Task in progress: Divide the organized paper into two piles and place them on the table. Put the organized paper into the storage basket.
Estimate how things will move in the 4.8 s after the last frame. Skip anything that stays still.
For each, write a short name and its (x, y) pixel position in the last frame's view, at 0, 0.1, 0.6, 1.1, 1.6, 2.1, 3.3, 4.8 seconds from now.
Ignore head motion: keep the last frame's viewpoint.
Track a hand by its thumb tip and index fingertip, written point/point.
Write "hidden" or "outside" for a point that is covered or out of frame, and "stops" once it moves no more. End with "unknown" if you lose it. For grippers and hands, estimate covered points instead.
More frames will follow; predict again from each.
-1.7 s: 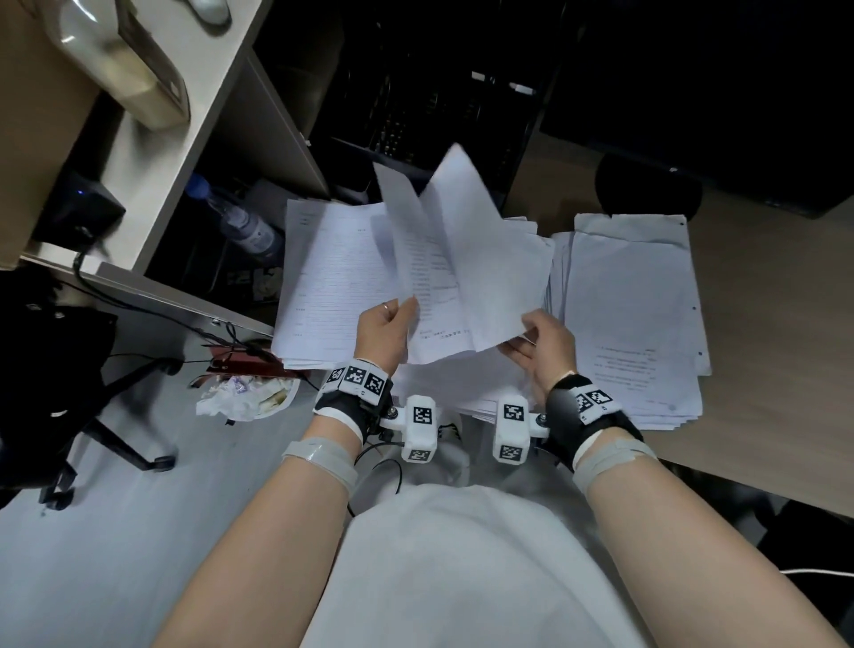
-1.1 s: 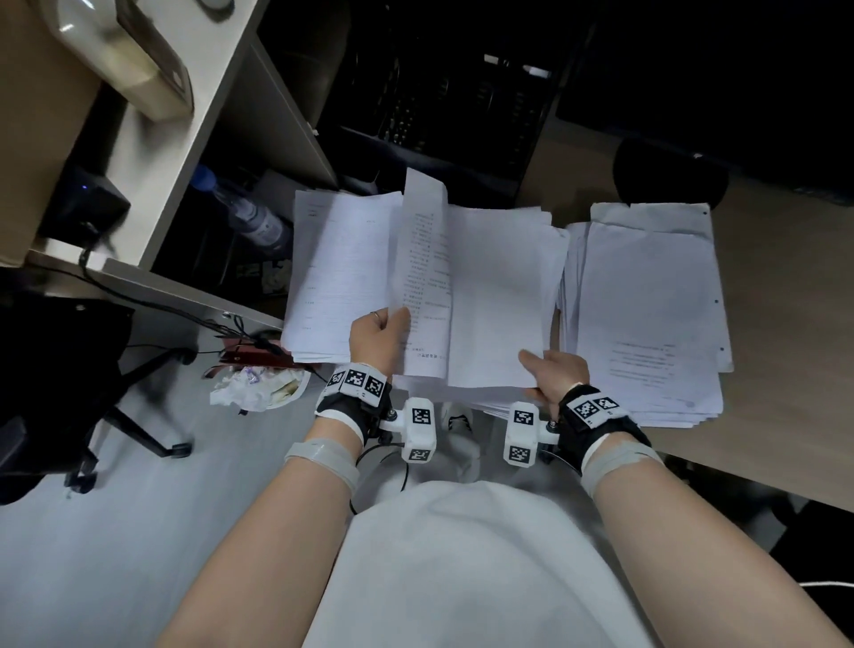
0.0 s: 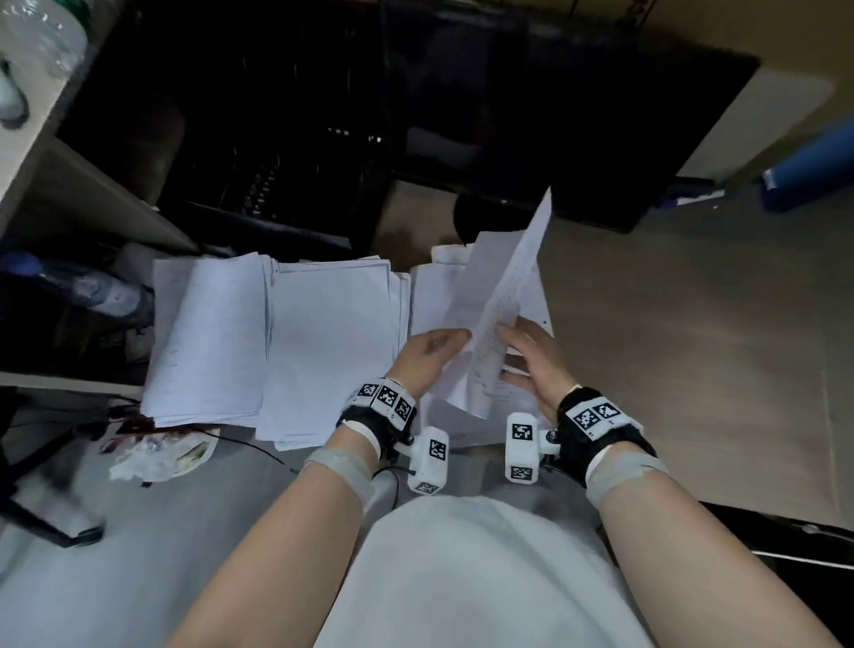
printed paper sheet: (496, 307) (507, 300) (513, 325) (495, 344) hidden hidden hidden hidden
paper stack with printed text: (460, 327) (460, 327) (460, 327) (487, 331) (519, 334) (559, 291) (584, 266) (556, 275)
left hand: (468, 333)/(470, 334) (488, 305)/(508, 323) (502, 353)/(487, 359) (454, 358)/(408, 351) (491, 349)/(443, 352) (510, 336)/(504, 324) (565, 216)/(483, 227) (519, 298)/(512, 294)
right hand: (498, 328)/(498, 323) (512, 334)/(524, 313) (552, 311)/(540, 327) (530, 337)/(562, 334) (531, 344)/(561, 356) (589, 344)/(582, 336) (607, 273)/(620, 268) (590, 281)/(593, 284)

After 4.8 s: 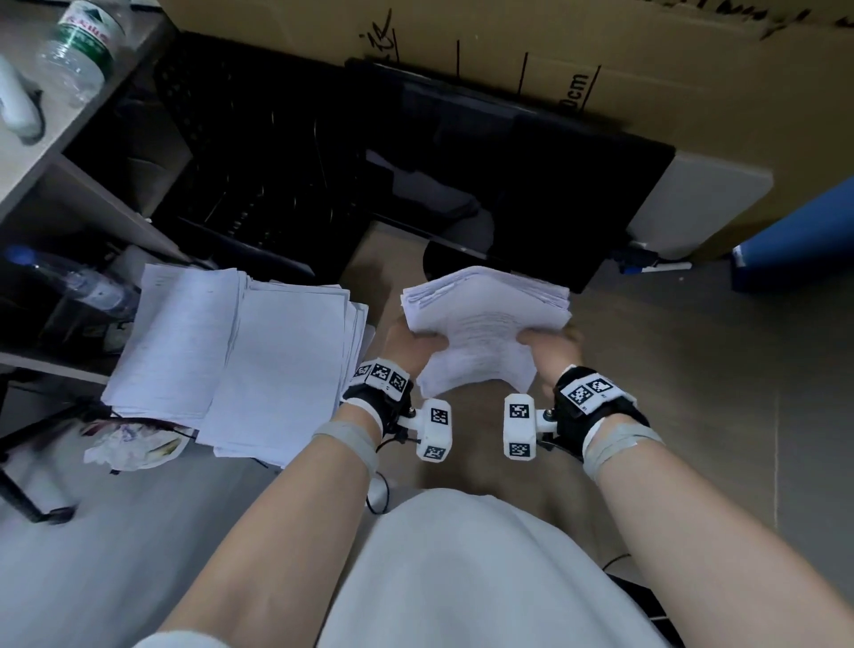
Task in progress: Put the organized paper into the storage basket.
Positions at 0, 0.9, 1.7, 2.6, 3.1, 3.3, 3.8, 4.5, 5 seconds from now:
paper stack with printed text: (483, 325) (248, 254) (241, 134) (281, 171) stops
paper stack with blank top sheet: (283, 369) (283, 369) (283, 369) (301, 366) (320, 373) (325, 381) (368, 390) (391, 326) (376, 294)
left hand: (446, 342)/(437, 337) (236, 288)/(233, 278) (196, 207)/(213, 197) (245, 317)/(228, 312) (265, 361)/(265, 360) (270, 369)/(256, 356) (285, 380)/(272, 367) (324, 332)/(325, 324) (315, 299)/(308, 262)
right hand: (516, 335)/(523, 338) (295, 266)/(300, 266) (325, 259)/(340, 251) (320, 346)/(364, 349) (310, 367)/(352, 375) (323, 385)/(350, 390) (382, 393)/(398, 396) (409, 360)/(412, 347) (401, 296)/(424, 293)

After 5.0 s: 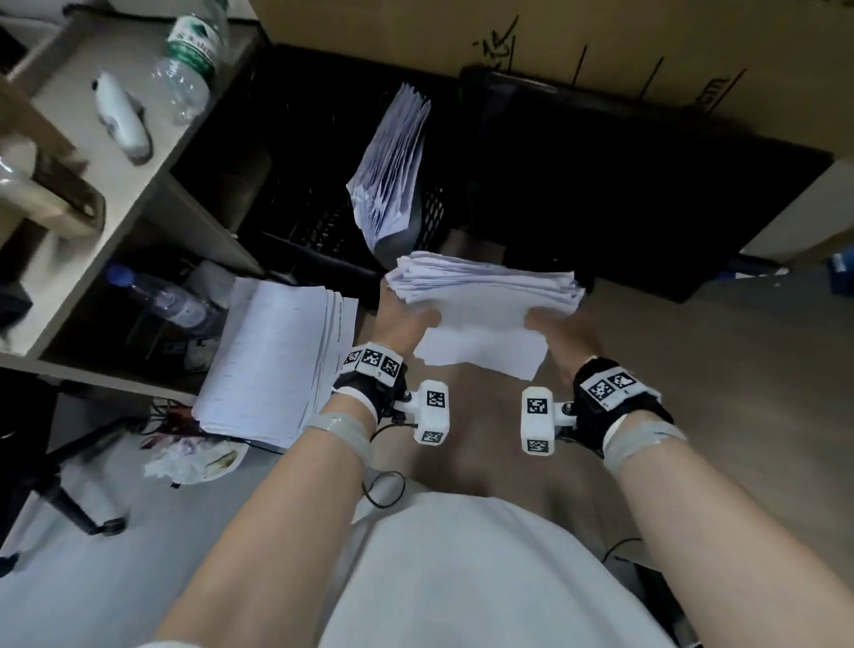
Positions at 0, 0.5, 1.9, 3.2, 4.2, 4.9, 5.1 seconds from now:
paper stack with blank top sheet: (484, 310) (464, 269) (464, 282) (445, 299) (208, 225) (227, 82) (203, 62)
left hand: (441, 319)/(427, 280) (432, 210)/(394, 228) (434, 282)/(418, 258) (412, 316)/(411, 308) (244, 292)/(241, 281) (243, 175)/(253, 177) (244, 163)/(247, 168)
right hand: (521, 313)/(536, 308) (509, 298)/(513, 301) (519, 300)/(523, 303) (476, 339)/(483, 331) (340, 270)/(337, 267) (370, 213)/(392, 204) (373, 212)/(396, 200)

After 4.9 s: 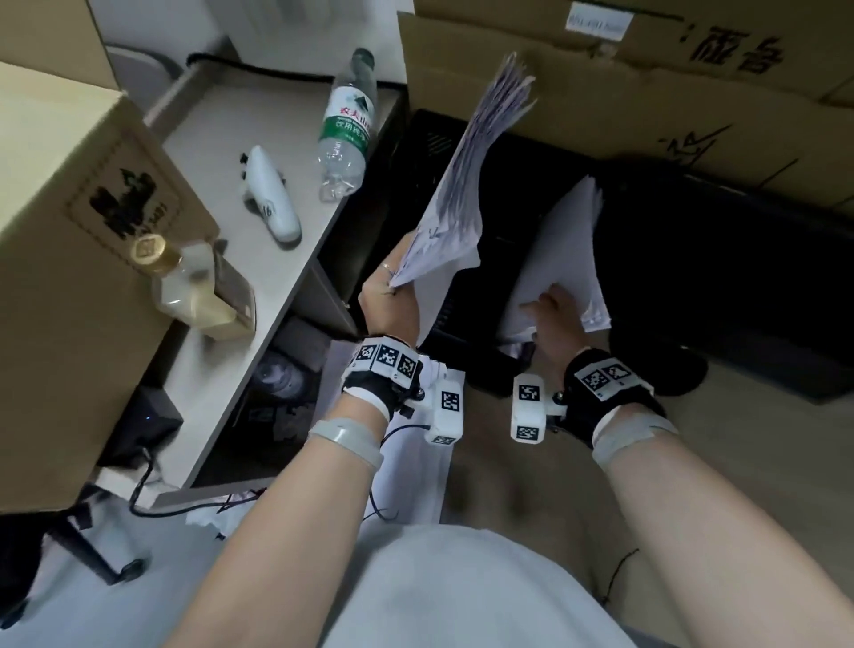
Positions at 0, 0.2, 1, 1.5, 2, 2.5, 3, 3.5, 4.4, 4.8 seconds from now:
paper stack with blank top sheet: (456, 200) (425, 174) (470, 213) (527, 218) (499, 176) (494, 215) (511, 276) stops
paper stack with faint lined print: (400, 461) (400, 461) (400, 461) (400, 461) (400, 461) (400, 461) (400, 461) (380, 415) (395, 436) (404, 444)
left hand: (406, 269)/(414, 270) (402, 252)/(407, 258) (421, 290)/(423, 290) (447, 295)/(463, 258) (439, 265)/(448, 248) (496, 271)/(474, 244) (454, 285)/(420, 263) (346, 417)/(333, 419) (381, 437)/(344, 410) (384, 442)/(360, 430)
right hand: (520, 304)/(536, 291) (524, 304)/(542, 288) (531, 335)/(533, 329) (522, 257)/(524, 243) (472, 217)/(479, 207) (535, 254)/(559, 229) (486, 311)/(484, 313) (416, 412)/(441, 423) (424, 429)/(450, 432) (427, 436)/(441, 442)

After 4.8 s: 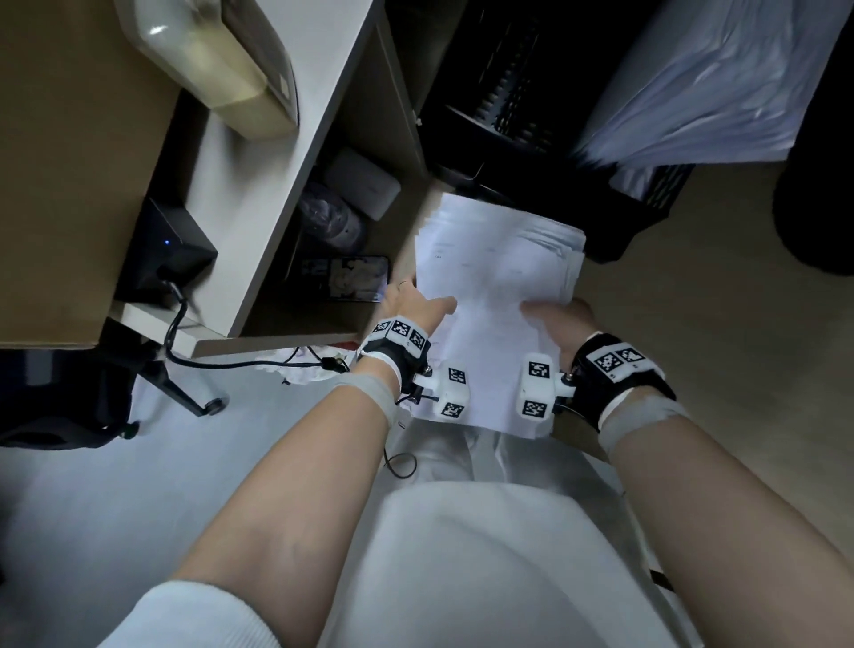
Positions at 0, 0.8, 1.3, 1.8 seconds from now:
paper stack with faint lined print: (491, 307) (500, 229) (512, 135) outside

